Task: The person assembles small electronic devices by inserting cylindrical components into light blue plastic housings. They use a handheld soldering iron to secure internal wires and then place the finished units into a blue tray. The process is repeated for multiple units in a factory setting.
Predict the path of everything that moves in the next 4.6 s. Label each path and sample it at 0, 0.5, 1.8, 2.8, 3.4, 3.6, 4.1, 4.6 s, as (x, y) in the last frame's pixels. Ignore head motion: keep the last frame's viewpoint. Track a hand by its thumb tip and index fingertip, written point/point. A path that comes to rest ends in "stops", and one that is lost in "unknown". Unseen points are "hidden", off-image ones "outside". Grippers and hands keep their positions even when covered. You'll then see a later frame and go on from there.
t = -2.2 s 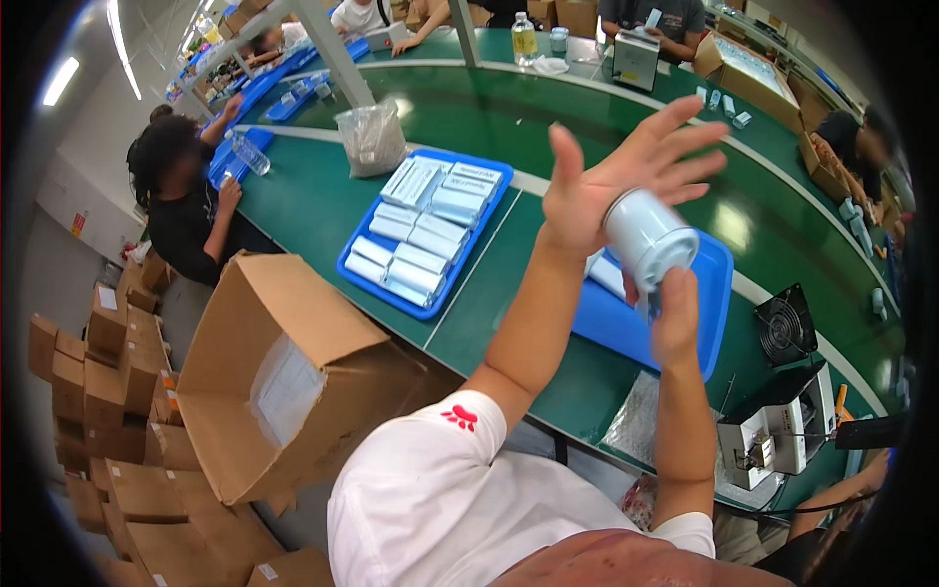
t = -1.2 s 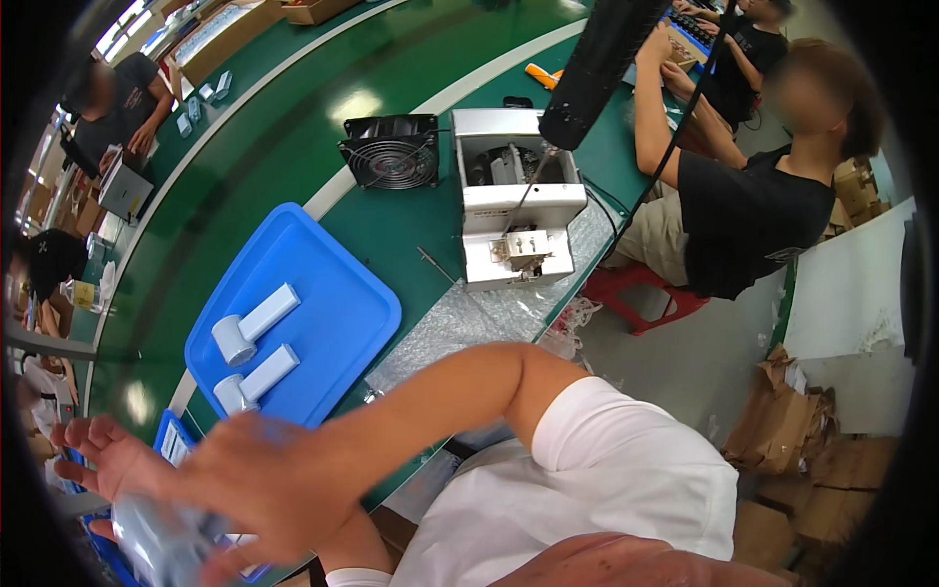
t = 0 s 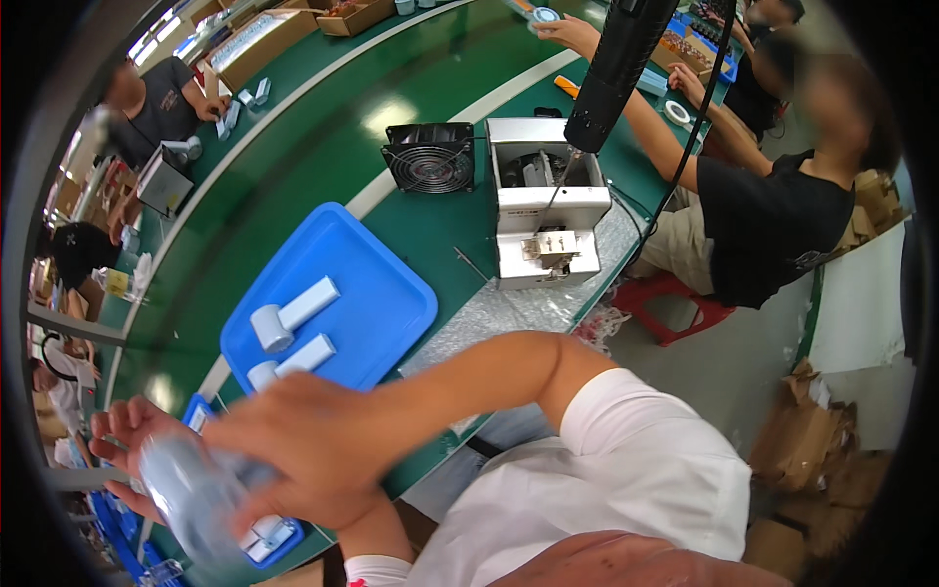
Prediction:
light blue handheld fan housing: (205, 496) (231, 557) (220, 431) (193, 535) (193, 497) (221, 428) (402, 399) (471, 349)
left hand: (110, 489)/(97, 440) (118, 507)/(97, 459) (117, 527)/(100, 489) (101, 511)/(86, 475) (117, 525)/(100, 494) (122, 493)/(106, 457) (434, 422)/(393, 378) (478, 366)/(452, 352)
right hand: (274, 556)/(227, 471) (276, 577)/(232, 496) (261, 483)/(225, 397) (275, 566)/(231, 477) (274, 553)/(213, 455) (253, 488)/(235, 401) (408, 411)/(414, 363) (595, 103)/(649, 69)

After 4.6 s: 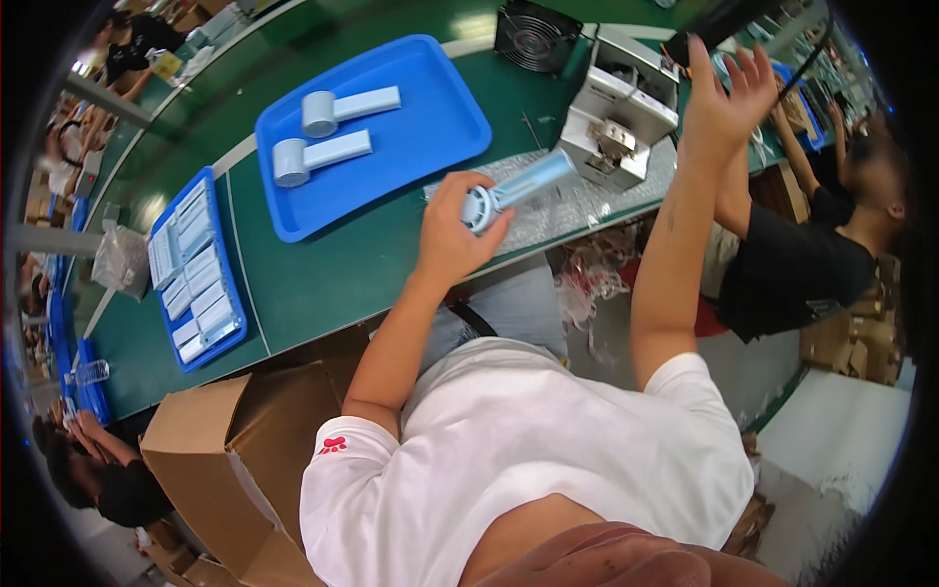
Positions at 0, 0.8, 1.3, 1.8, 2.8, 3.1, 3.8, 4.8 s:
black electric screwdriver: (719, 25) (664, 66) (678, 98) (599, 73) (606, 90) (688, 78) (683, 75) hidden
right hand: (697, 47)/(747, 51) outside (801, 64)/(720, 40) (708, 19)/(635, 19) (705, 32)/(637, 36) (773, 33)/(702, 25) (769, 66)/(711, 28) unknown

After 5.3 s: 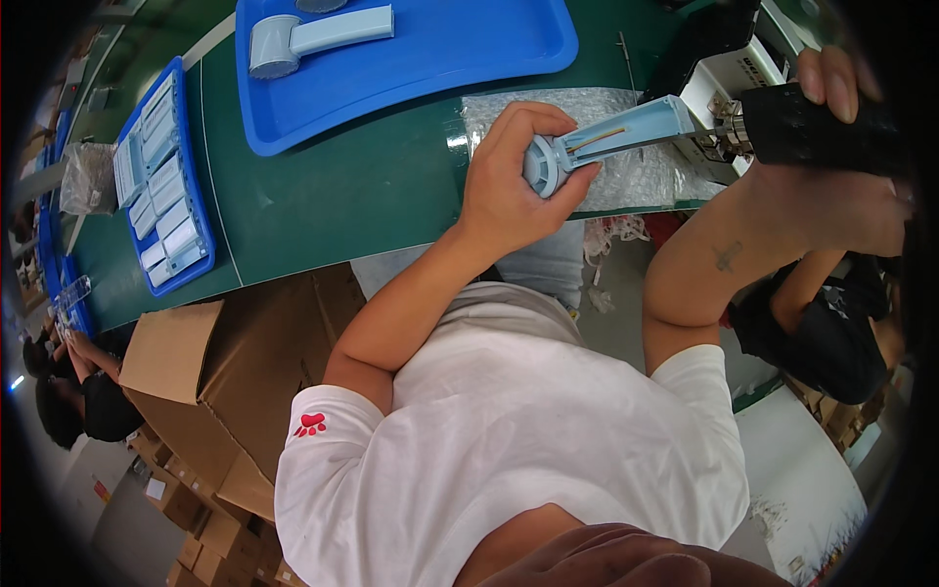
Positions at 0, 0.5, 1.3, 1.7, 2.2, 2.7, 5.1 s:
black electric screwdriver: hidden hidden (881, 178) hidden (887, 174) (879, 151) (871, 145)

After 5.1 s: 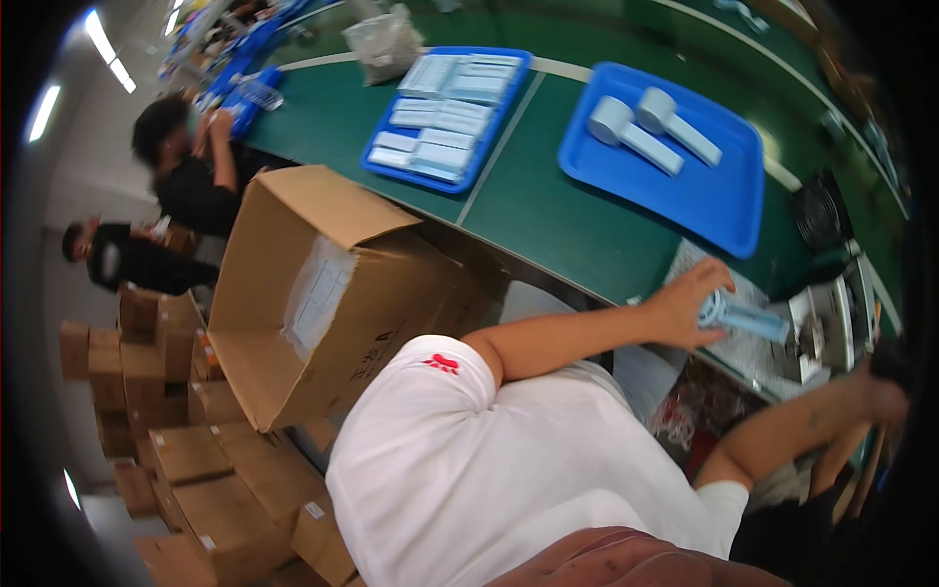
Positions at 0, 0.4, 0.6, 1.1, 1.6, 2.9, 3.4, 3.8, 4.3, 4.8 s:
light blue handheld fan housing: (737, 316) (700, 283) (679, 246) (636, 149) (673, 73) (708, 156) (698, 84) (686, 92) (678, 65) (712, 85)
left hand: (718, 335)/(730, 291) (681, 315)/(696, 236) (660, 272)/(678, 197) (587, 183)/(533, 100) (574, 210)/(559, 170) (565, 210)/(556, 184) (567, 212)/(557, 181) (574, 217)/(561, 182) (618, 234)/(621, 226) (691, 365)/(698, 366)

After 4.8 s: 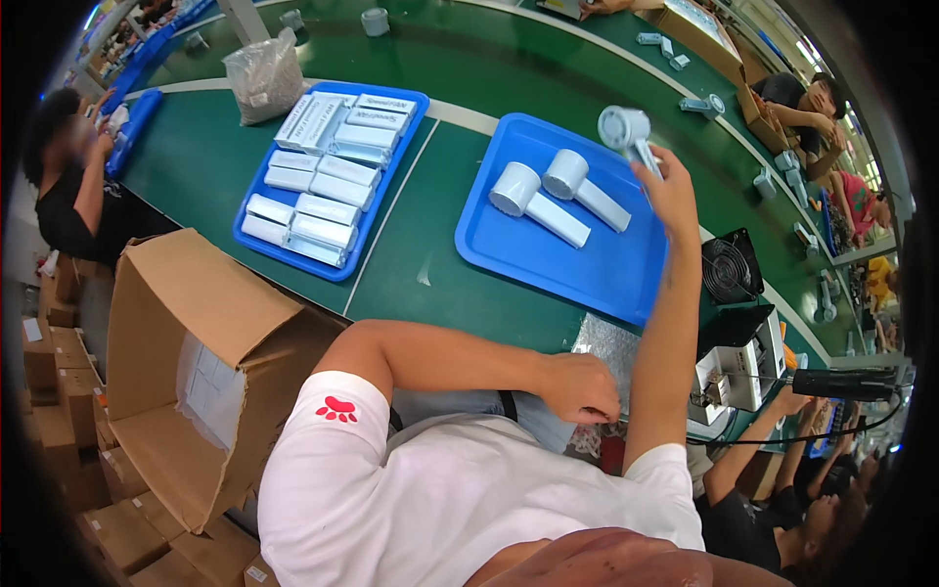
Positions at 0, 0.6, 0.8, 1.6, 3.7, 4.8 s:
light blue handheld fan housing: (632, 139) (645, 131) (656, 144) (670, 161) hidden hidden
light blue handheld fan housing: (584, 189) (584, 189) (584, 189) (585, 195) (641, 388) (633, 384)
black electric screwdriver: (844, 384) (844, 384) (844, 384) (844, 384) (784, 444) (746, 400)
left hand: (599, 424)/(606, 424) (602, 410)/(610, 409) (605, 405)/(613, 403) (578, 325)/(595, 304) (617, 394)/(632, 369) (622, 394)/(624, 370)
right hand: (632, 168)/(641, 149) (662, 157)/(688, 146) (668, 170)/(692, 156) (579, 194)/(590, 187) (837, 432)/(831, 407) (796, 438)/(797, 388)

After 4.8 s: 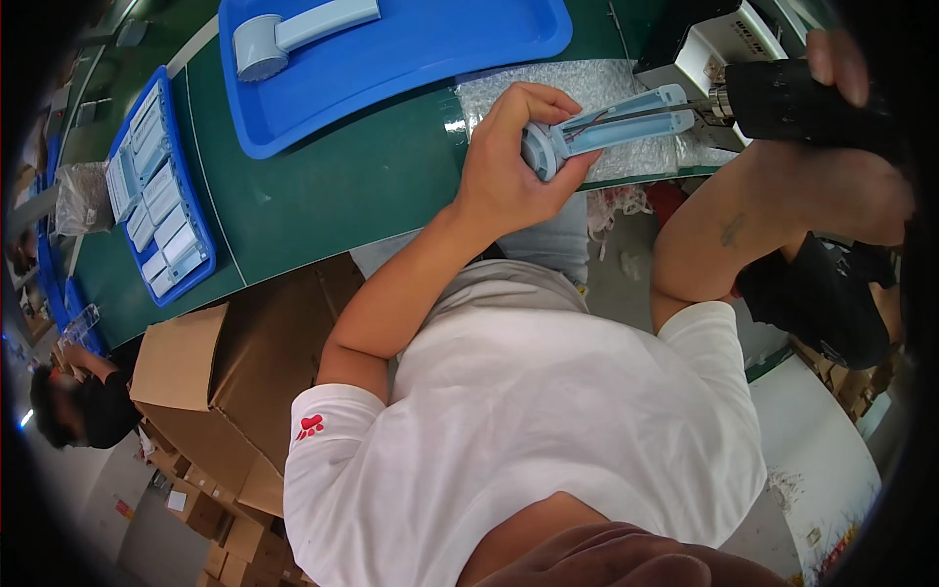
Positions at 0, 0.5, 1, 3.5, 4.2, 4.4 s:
light blue handheld fan housing: (587, 134) (571, 121) (557, 123) (557, 124) (592, 126) (592, 126)
black electric screwdriver: (807, 103) (860, 122) hidden hidden (840, 113) (829, 104)

